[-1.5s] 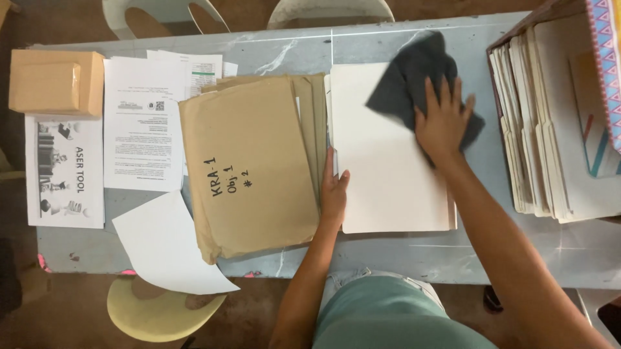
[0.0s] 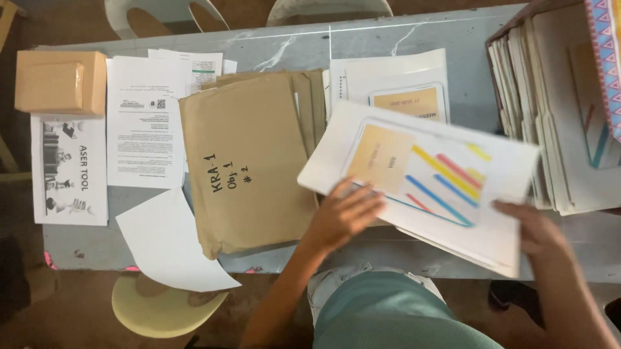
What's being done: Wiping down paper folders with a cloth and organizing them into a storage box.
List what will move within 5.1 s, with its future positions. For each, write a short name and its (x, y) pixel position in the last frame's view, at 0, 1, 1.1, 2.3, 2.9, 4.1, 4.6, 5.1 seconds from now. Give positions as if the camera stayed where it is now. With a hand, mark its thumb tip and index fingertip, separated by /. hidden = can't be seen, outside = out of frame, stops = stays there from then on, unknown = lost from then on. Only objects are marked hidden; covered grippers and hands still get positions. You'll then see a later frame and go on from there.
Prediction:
dark gray cloth: hidden (486, 194) (486, 194) (477, 188) (387, 155) (393, 82) (430, 108) (419, 191)
white folder with striped cover and short title: (419, 182) (586, 108) (589, 102) (581, 97) (566, 105) stops
left hand: (372, 206)/(384, 203) (529, 160)/(518, 103) (532, 154)/(524, 97) (539, 138)/(537, 95) (372, 186)/(354, 157) (388, 201)/(361, 157) (386, 197)/(358, 156) (377, 187)/(359, 156)
right hand: (504, 212)/(485, 201) (587, 210)/(571, 189) (556, 209)/(550, 195) (486, 210)/(505, 183) (384, 187)/(371, 159) (372, 103)/(375, 78) (416, 119)/(432, 96) (405, 215)/(411, 190)

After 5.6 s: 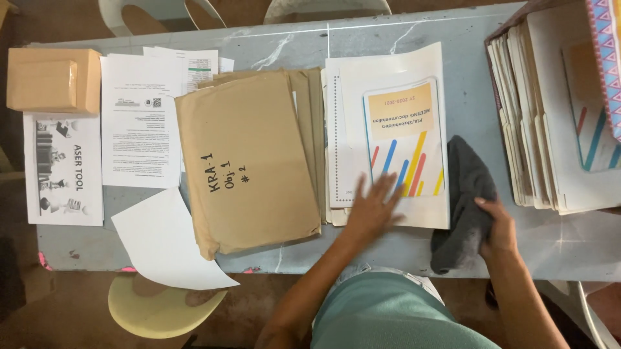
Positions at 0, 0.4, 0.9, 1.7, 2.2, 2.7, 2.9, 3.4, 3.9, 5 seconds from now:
dark gray cloth: (466, 202) (464, 218) (486, 178) (470, 212) (470, 212) (470, 212) (470, 212) (470, 212) (470, 212) (471, 173)
white PTA/Stakeholders meeting folder: (393, 141) (386, 138) (405, 140) (401, 142) (395, 149) (425, 116) (428, 166) (442, 170) (421, 218) (381, 147)
left hand: (405, 214)/(403, 182) (411, 225)/(412, 185) (357, 181)/(331, 159) (360, 175)/(335, 158) (358, 172)/(339, 161) (348, 167)/(339, 146) (361, 180)/(362, 150) (358, 159)/(361, 144) (303, 169)/(321, 170) (345, 149)/(331, 129)
right hand: (479, 202)/(474, 187) (474, 206)/(473, 198) (478, 172)/(510, 145) (441, 157)/(439, 147) (418, 177)/(418, 168) (448, 186)/(443, 163) (437, 166)/(428, 142) (428, 166)/(418, 138) (420, 186)/(409, 161) (476, 193)/(483, 168)

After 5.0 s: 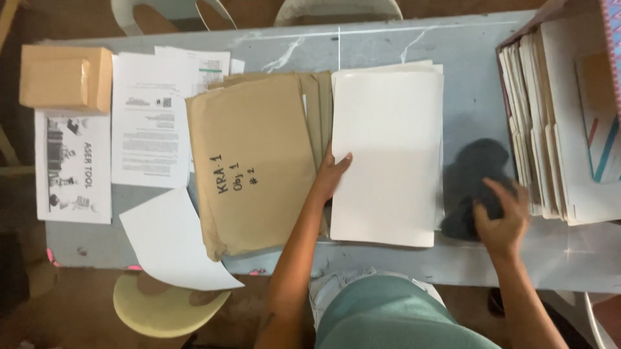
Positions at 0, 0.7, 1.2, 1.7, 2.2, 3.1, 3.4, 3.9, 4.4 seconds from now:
dark gray cloth: (477, 186) (381, 107) (373, 182) (416, 100) (378, 199) (413, 224) (482, 230) (485, 231) (490, 232)
white PTA/Stakeholders meeting folder: (386, 157) (381, 163) (383, 159) (382, 163) (385, 163) (384, 163) (390, 173) (452, 222) (399, 172)
left hand: (351, 157)/(338, 137) (320, 146)/(328, 144) (311, 144)/(319, 143) (340, 149)/(330, 136) (331, 148)/(331, 147) (354, 158)/(329, 144) (364, 176)/(344, 142) (440, 242)/(475, 250) (366, 175)/(353, 163)
right hand: (480, 206)/(488, 181) (352, 128)/(357, 100) (350, 200)/(344, 177) (396, 105)/(406, 79) (351, 221)/(344, 197) (397, 247)/(396, 224) (466, 235)/(471, 221) (576, 162)/(485, 159) (426, 194)/(431, 161)

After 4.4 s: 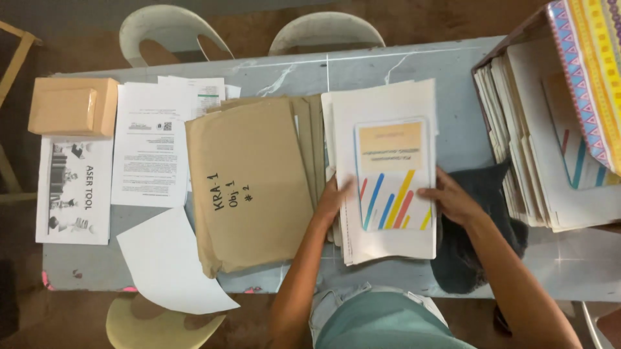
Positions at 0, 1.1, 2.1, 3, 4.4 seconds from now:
dark gray cloth: (477, 228) (477, 228) (477, 228) (477, 228) (367, 108)
white PTA/Stakeholders meeting folder: (390, 174) (419, 161) (572, 135) (585, 133) (560, 121)
left hand: (358, 177)/(346, 167) (370, 193)/(370, 177) (530, 157)/(518, 134) (550, 136)/(524, 166) (353, 187)/(329, 166)
right hand: (418, 196)/(421, 164) (467, 179)/(441, 173) (583, 234)/(544, 212) (587, 224)/(564, 217) (339, 119)/(342, 94)

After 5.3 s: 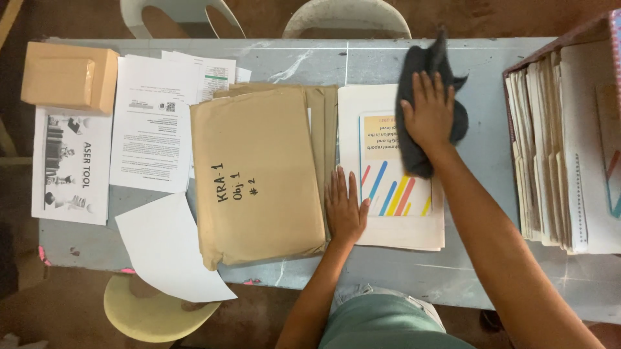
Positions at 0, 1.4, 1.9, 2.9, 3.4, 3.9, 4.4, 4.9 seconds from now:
dark gray cloth: (429, 107) (409, 219) (503, 228) (503, 228) (503, 228) (499, 226) (426, 156) (395, 122)
white accomplishment reports folder: (391, 167) (391, 167) (391, 167) (407, 166) (404, 215) (399, 178) (396, 182) (397, 183)
left hand: (368, 200)/(353, 174) (371, 196)/(352, 171) (374, 197)/(353, 171) (378, 202)/(355, 174) (298, 157)/(353, 158) (359, 185)/(355, 162) (354, 178)/(351, 165) (354, 179)/(351, 166)
right hand: (403, 104)/(415, 76) (381, 236)/(383, 209) (458, 190)/(462, 176) (432, 175)/(428, 156) (443, 219)/(426, 219) (497, 243)/(489, 216) (397, 167)/(402, 138) (370, 127)/(367, 103)

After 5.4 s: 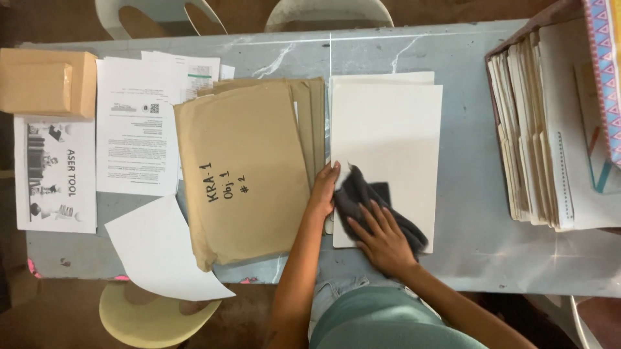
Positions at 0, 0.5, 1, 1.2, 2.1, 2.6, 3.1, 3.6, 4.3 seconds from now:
dark gray cloth: (376, 215) (370, 130) (427, 184) (441, 225) (497, 236) stops
white accomplishment reports folder: (385, 167) (386, 167) (382, 167) (383, 167) (401, 185) (457, 178) (586, 139) (566, 136) (585, 130)
left hand: (335, 165)/(338, 159) (347, 171)/(343, 160) (347, 173)/(340, 159) (348, 174)/(346, 159) (349, 198)/(339, 179) (412, 197)/(401, 155) (541, 145)/(532, 108) (554, 154)/(539, 109) (566, 146)/(537, 106)
right hand: (355, 243)/(348, 219) (346, 150)/(339, 127) (395, 199)/(411, 170) (414, 251)/(422, 221) (439, 189)/(436, 179) (508, 194)/(520, 183) outside/(581, 213) (596, 229)/(578, 215) (563, 224)/(539, 208)

